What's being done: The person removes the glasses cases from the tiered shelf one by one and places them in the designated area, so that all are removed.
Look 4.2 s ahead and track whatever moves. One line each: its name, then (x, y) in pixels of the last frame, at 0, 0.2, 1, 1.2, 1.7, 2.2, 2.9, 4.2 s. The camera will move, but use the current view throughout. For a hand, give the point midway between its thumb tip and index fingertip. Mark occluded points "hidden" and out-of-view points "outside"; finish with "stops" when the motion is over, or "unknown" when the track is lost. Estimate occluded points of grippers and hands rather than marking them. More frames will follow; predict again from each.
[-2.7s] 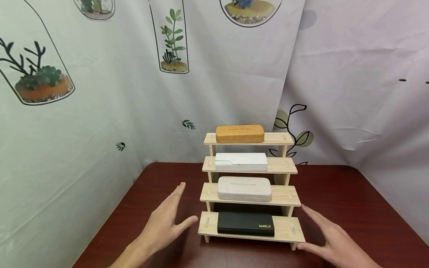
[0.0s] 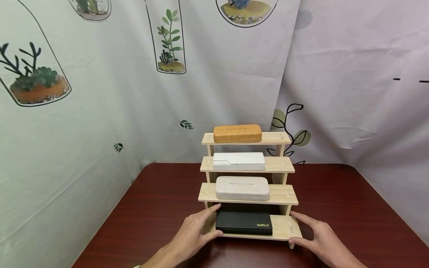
black glasses case with gold lettering: (244, 223) (244, 223) (244, 223) (244, 223) (244, 223) (244, 221) (243, 220) (220, 192)
left hand: (220, 221) (221, 221) (221, 223) (221, 223) (221, 223) (221, 221) (219, 219) (192, 194)

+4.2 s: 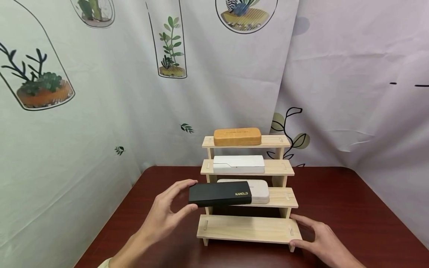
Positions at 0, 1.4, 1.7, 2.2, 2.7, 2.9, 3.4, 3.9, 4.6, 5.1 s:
black glasses case with gold lettering: (221, 194) (183, 164) (179, 162) (175, 164) (173, 168) (171, 171) (170, 177) (170, 179) stops
left hand: (192, 196) (158, 171) (155, 169) (152, 169) (151, 172) (150, 175) (151, 179) (152, 181) (150, 184) (150, 185)

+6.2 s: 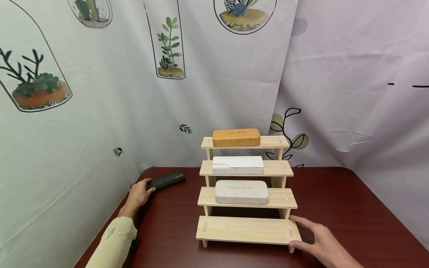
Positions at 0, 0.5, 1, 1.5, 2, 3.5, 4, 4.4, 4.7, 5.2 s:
left hand: (147, 185) (144, 183) (143, 181) (148, 179) (159, 178) (198, 188) (207, 191) (214, 191) (217, 191) (220, 190)
right hand: (287, 234) (287, 234) (287, 234) (288, 230) (290, 226) (289, 210) (288, 203) (286, 199) stops

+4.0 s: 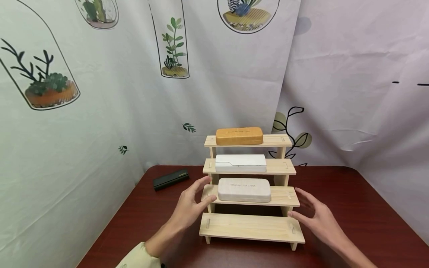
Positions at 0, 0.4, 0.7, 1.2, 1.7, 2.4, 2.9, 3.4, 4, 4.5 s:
left hand: (211, 188) (217, 189) (220, 188) (223, 187) (223, 187) (223, 188) stops

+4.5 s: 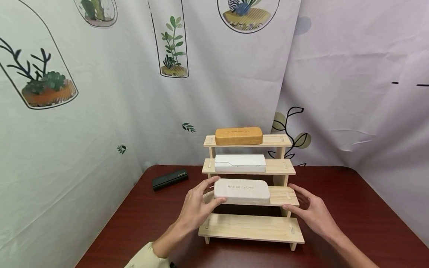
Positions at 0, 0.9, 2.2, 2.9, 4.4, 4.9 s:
rounded cream glasses case: (242, 191) (234, 187) (212, 187) (196, 188) (181, 187) (177, 186)
left hand: (220, 190) (212, 186) (189, 188) (173, 191) (157, 190) (154, 189)

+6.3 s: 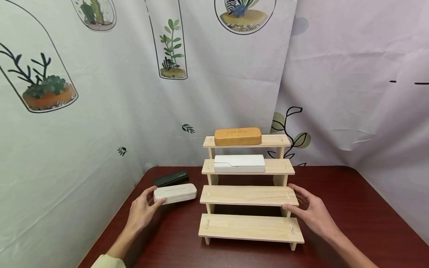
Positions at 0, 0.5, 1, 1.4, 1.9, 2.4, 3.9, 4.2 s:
left hand: (155, 194) (154, 196) (154, 197) (153, 197) (152, 195) (151, 193) (152, 178) (159, 174)

